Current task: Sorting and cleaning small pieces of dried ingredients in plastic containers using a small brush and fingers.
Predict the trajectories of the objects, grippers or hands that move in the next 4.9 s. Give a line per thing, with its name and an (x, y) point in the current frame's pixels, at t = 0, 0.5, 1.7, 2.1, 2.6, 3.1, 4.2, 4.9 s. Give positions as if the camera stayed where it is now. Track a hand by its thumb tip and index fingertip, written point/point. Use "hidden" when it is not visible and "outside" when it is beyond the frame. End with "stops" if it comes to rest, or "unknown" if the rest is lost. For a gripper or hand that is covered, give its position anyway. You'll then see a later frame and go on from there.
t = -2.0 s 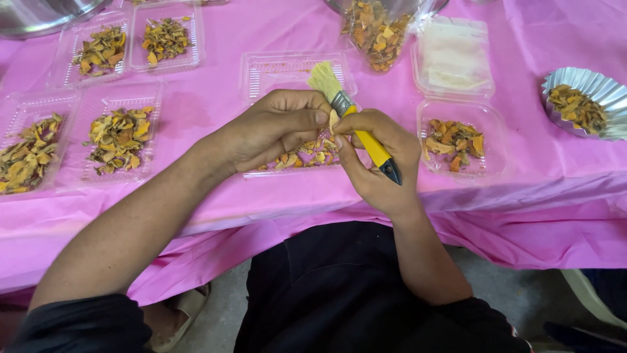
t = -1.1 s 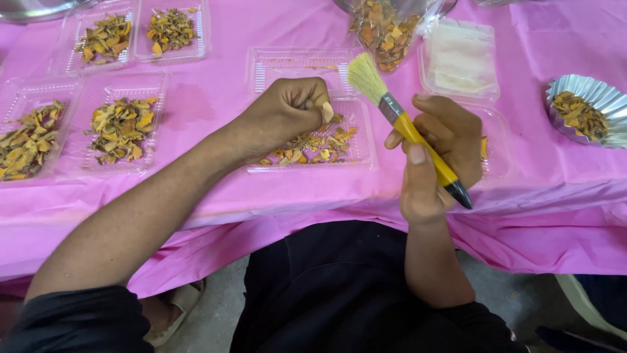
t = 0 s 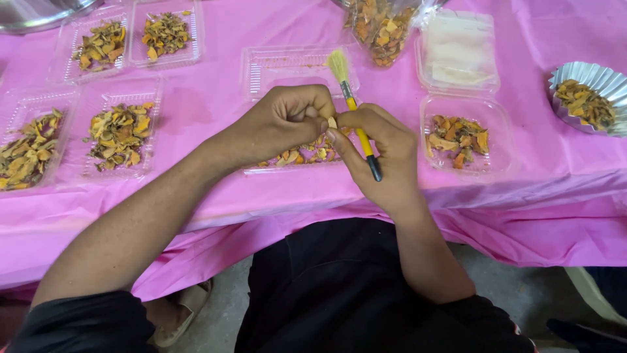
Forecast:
yellow-handled brush: (355, 113) (519, 90) (343, 109) (374, 123) (407, 112) (350, 118) (355, 139) (471, 89)
orange dried root slice: hidden hidden (316, 122) (306, 94) (315, 93) (322, 118) (295, 83) (428, 87)
left hand: (327, 127)/(332, 128) (284, 123)/(272, 130) (308, 129)/(308, 137) (304, 104)/(294, 113) (308, 104)/(301, 120) (322, 124)/(317, 134) (299, 95)/(299, 101) (301, 121)/(305, 119)
right hand: (331, 129)/(333, 122) (499, 94)/(483, 92) (319, 122)/(319, 118) (384, 122)/(371, 108) (412, 114)/(397, 101) (331, 114)/(326, 111) (351, 143)/(344, 131) (443, 80)/(442, 83)

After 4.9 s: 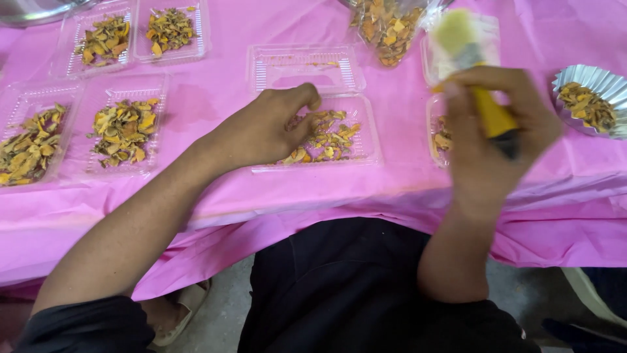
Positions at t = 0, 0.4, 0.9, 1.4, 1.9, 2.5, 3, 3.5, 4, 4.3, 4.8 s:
yellow-handled brush: (482, 90) (516, 92) (352, 111) (388, 141) (385, 157) (355, 119) (367, 111) (384, 148) (368, 155) (373, 116) (373, 125)
brown dried root piece: hidden hidden hidden (311, 99) (310, 108) (326, 119) (338, 117) (317, 86) (330, 102) (338, 112) (347, 111)
left hand: (308, 121)/(312, 119) (298, 123)/(301, 131) (326, 113)/(323, 131) (311, 93)/(310, 109) (308, 97)/(308, 115) (327, 110)/(326, 126) (331, 121)/(327, 127) (309, 112)/(298, 117) (310, 121)/(305, 116) (328, 135)/(318, 130) (331, 128)/(335, 126)
right hand: (453, 81)/(453, 85) (496, 81)/(486, 85) (326, 126)/(329, 113) (375, 147)/(362, 130) (380, 155)/(359, 140) (329, 124)/(334, 111) (351, 110)/(350, 104) (389, 139)/(375, 126) (364, 153)/(349, 145) (346, 124)/(351, 96) (352, 119)/(351, 121)

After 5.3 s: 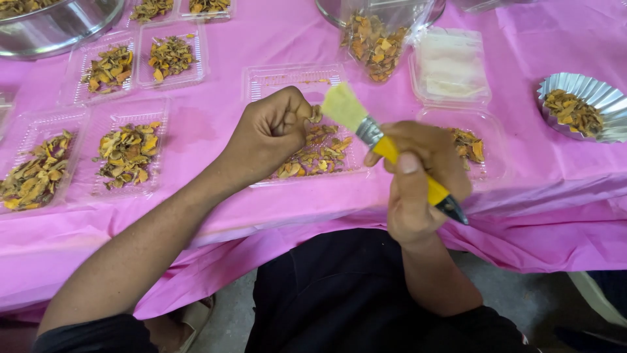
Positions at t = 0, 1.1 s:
yellow-handled brush: (392, 152) (462, 110)
right hand: (398, 153)/(382, 142) (424, 109)/(426, 110)

